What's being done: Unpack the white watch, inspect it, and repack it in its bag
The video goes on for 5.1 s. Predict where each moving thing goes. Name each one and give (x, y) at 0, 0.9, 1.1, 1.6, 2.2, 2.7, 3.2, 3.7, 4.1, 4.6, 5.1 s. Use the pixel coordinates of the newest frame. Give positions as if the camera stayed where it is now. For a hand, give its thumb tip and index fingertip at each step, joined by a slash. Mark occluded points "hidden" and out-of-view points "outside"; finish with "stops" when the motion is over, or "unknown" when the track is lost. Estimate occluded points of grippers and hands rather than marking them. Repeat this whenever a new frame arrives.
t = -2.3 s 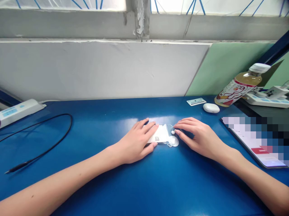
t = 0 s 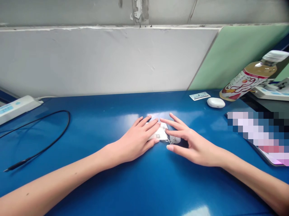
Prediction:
white wristwatch: hidden hidden hidden (169, 126) (165, 127) (165, 126) (164, 129) (164, 128) (164, 125) (166, 133) (165, 131)
clear plastic zip bag with white label and round tag: (160, 133) (163, 135) (164, 133) (169, 132) (166, 134) (166, 134) (165, 135) (164, 134) (162, 132) (160, 134) (159, 132)
left hand: (157, 140)/(162, 126) (160, 145)/(168, 127) (158, 143)/(166, 124) (158, 144)/(156, 113) (157, 147)/(157, 116) (159, 148)/(157, 117) (160, 151)/(157, 119) (160, 151)/(158, 118) (154, 141)/(157, 117) (158, 145)/(158, 122) (157, 142)/(155, 120)
right hand: (169, 149)/(161, 138) (175, 130)/(166, 128) (182, 126)/(175, 126) (177, 117)/(172, 118) (175, 126)/(169, 113) (172, 132)/(168, 116) (175, 154)/(168, 118) (174, 151)/(167, 116) (173, 136)/(169, 118) (175, 137)/(167, 117) (173, 141)/(166, 117)

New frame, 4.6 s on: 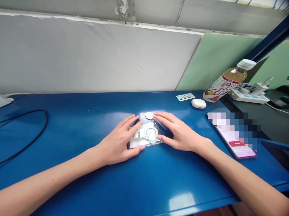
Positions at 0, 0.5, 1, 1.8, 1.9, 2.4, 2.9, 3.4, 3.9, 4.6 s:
left hand: (142, 146)/(143, 123) (141, 143)/(140, 121) (141, 143)/(139, 121) (141, 143)/(140, 121) (141, 143)/(140, 121) (142, 145)/(140, 122) (140, 141)/(141, 122) (138, 136)/(135, 112) (141, 144)/(143, 126) (141, 145)/(141, 127)
right hand: (158, 138)/(152, 119) (156, 142)/(151, 119) (156, 140)/(151, 118) (157, 140)/(152, 118) (157, 141)/(152, 118) (159, 139)/(152, 119) (158, 141)/(153, 122) (160, 131)/(157, 126) (157, 140)/(153, 121) (157, 148)/(151, 124)

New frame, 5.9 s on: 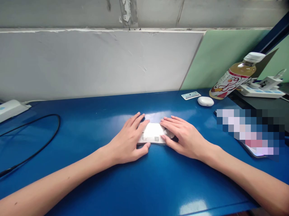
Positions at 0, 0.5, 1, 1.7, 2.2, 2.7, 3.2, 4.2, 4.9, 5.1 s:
white wristwatch: hidden hidden hidden hidden hidden hidden (164, 127) (163, 127) (183, 101) (173, 112)
left hand: (148, 144)/(149, 122) (150, 144)/(150, 127) (151, 144)/(151, 127) (146, 141)/(147, 124) (150, 141)/(150, 124) (152, 143)/(151, 127) (151, 138)/(146, 122) (153, 144)/(148, 124) (152, 141)/(146, 117) (144, 128)/(139, 104)
right hand: (163, 136)/(159, 125) (169, 133)/(156, 126) (168, 131)/(156, 126) (170, 128)/(163, 127) (167, 132)/(159, 125) (164, 136)/(161, 130) (171, 130)/(167, 126) (166, 133)/(160, 126) (185, 107)/(178, 100) (179, 117)/(169, 109)

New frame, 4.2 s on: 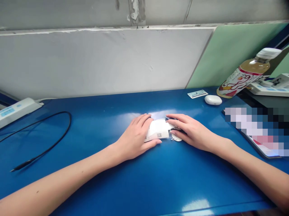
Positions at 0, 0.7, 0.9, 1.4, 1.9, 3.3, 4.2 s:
white wristwatch: (170, 125) (191, 99) (182, 111) (185, 91) (154, 103) (158, 105) (157, 108)
left hand: (160, 142)/(155, 121) (159, 139)/(153, 115) (153, 125)/(148, 102) (159, 128)/(164, 129) (162, 121)/(174, 134) (165, 128)/(176, 139) (163, 122)/(166, 118)
right hand: (173, 131)/(166, 124) (193, 105)/(187, 98) (187, 115)/(177, 108) (166, 99)/(175, 81) (154, 93)/(141, 96) (155, 103)/(144, 99) (159, 98)/(156, 102)

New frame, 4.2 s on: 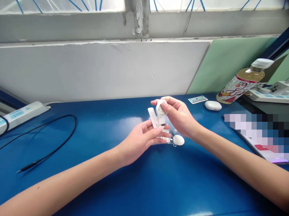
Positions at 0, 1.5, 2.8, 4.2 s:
white wristwatch: (160, 112) (162, 126) (179, 125) hidden
clear plastic zip bag with white label and round tag: (163, 134) (160, 138) (156, 129) (159, 131)
left hand: (165, 125)/(169, 122) (155, 130)/(164, 123) (153, 135)/(157, 124) (157, 138)/(160, 126)
right hand: (162, 103)/(159, 106) (167, 132)/(159, 122) (185, 130)/(178, 126) (174, 132)/(172, 133)

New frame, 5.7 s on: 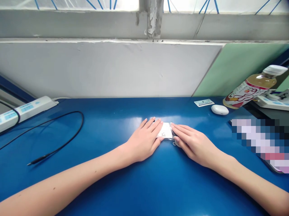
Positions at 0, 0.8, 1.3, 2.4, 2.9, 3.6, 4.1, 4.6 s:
clear plastic zip bag with white label and round tag: (163, 131) (164, 130) (162, 128) (170, 130) (166, 131) (166, 131) (166, 130) (163, 125)
left hand: (163, 138)/(164, 124) (162, 136)/(163, 124) (162, 135)/(161, 120) (164, 147)/(160, 112) (160, 145)/(158, 117) (161, 143)/(160, 117) (160, 142)/(159, 117) (155, 130)/(159, 117)
right hand: (176, 139)/(168, 129) (172, 124)/(168, 127) (173, 125)/(164, 121) (175, 118)/(172, 120) (171, 139)/(165, 118) (172, 142)/(166, 117) (171, 141)/(166, 115) (173, 128)/(170, 116)

